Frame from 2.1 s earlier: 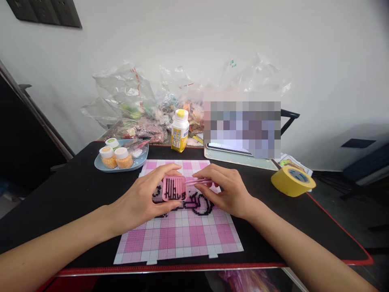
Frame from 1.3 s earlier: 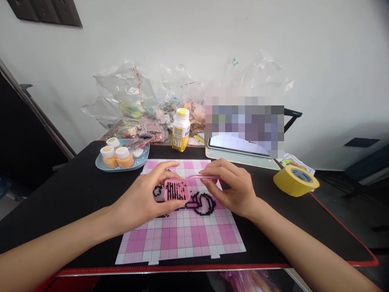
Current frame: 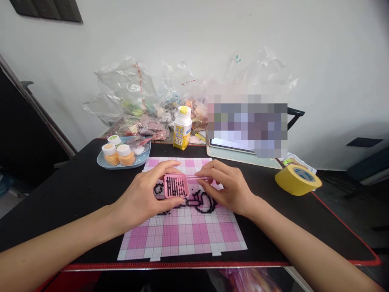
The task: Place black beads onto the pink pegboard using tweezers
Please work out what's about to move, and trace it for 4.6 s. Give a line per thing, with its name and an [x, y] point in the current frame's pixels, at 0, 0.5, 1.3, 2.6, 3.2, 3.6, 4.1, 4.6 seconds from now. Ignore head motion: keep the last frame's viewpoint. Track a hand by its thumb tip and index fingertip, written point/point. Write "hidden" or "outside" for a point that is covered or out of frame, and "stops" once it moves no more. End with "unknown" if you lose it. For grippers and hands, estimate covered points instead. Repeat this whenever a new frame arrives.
pink tweezers: [201, 178] [210, 173] [207, 182] [200, 182] [204, 178] [211, 180] stops
left hand: [186, 198]/[181, 166] [180, 189]/[187, 172] [181, 191]/[187, 178] [184, 202]/[184, 167] [184, 198]/[182, 165] stops
right hand: [200, 179]/[196, 178] [206, 175]/[205, 176] [204, 184]/[203, 184] [202, 183]/[196, 183] [206, 179]/[200, 180] [206, 182]/[208, 183] [205, 184]/[206, 184] [205, 184]/[205, 184]

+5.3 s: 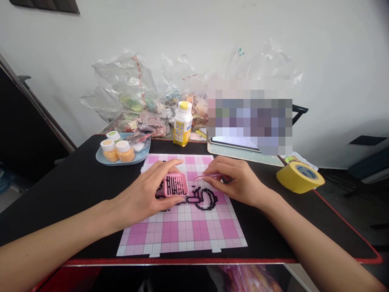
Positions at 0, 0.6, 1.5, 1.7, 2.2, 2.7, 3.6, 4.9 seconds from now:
pink tweezers: [209, 175] [200, 180] [212, 178] [211, 178] [211, 178] [200, 181] [208, 173] [213, 178]
right hand: [205, 179]/[204, 178] [201, 182]/[196, 182] [206, 180]/[208, 181] [205, 181]/[207, 182] [205, 180]/[207, 181] [201, 184]/[194, 184] [207, 175]/[204, 176] [207, 181]/[209, 183]

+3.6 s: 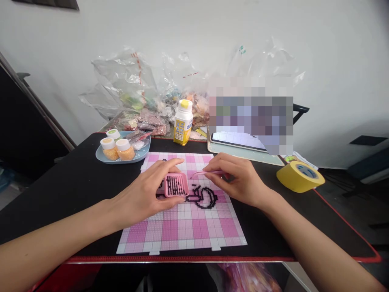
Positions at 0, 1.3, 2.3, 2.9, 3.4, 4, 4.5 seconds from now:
pink tweezers: [208, 172] [213, 177] [201, 180] [201, 180] [216, 170] [214, 176] [213, 176]
right hand: [207, 174]/[204, 175] [207, 180]/[209, 182] [200, 182]/[194, 182] [200, 182]/[195, 183] [211, 171]/[213, 174] [207, 178]/[211, 180] [207, 179]/[210, 180]

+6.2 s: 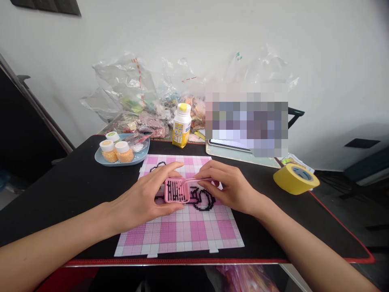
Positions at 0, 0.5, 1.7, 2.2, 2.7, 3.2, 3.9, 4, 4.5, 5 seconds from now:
pink tweezers: [199, 180] [213, 176] [213, 177] [198, 183] [198, 182] [197, 183] [214, 177] [214, 177] [214, 177] [213, 174]
right hand: [201, 182]/[195, 182] [209, 178]/[211, 181] [209, 178]/[209, 180] [200, 185]/[192, 186] [200, 184]/[192, 185] [199, 185]/[192, 187] [208, 180]/[210, 183] [208, 180]/[210, 183] [207, 181]/[209, 183] [207, 177]/[206, 178]

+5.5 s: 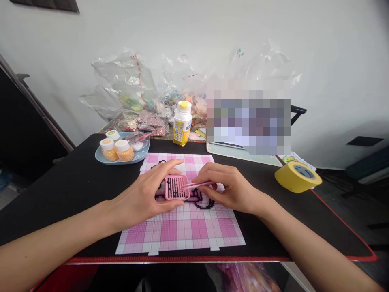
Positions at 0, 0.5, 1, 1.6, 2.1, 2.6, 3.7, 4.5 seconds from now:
pink tweezers: [197, 185] [197, 181] [209, 171] [215, 176] [215, 177] [216, 173] [202, 179] [195, 183]
right hand: [200, 187]/[192, 189] [199, 183]/[190, 182] [209, 173]/[205, 173] [209, 178]/[212, 181] [208, 180]/[211, 181] [208, 177]/[210, 178] [202, 181]/[196, 182] [199, 184]/[191, 185]

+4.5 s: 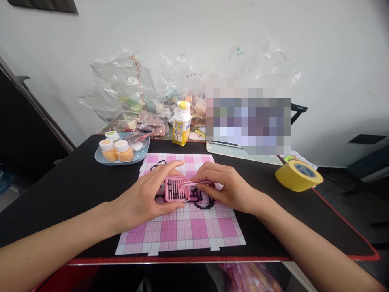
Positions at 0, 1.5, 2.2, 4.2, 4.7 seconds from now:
pink tray of black beads: [177, 190] [176, 187] [174, 188] [153, 185] [155, 189]
pink tweezers: [195, 183] [217, 176] [218, 166] hidden hidden
left hand: [183, 202]/[184, 163] [181, 200]/[182, 162] [179, 204]/[182, 163] [158, 206]/[160, 156] [160, 211]/[165, 161]
right hand: [199, 184]/[191, 185] [211, 178]/[214, 181] [211, 167]/[214, 172] unknown

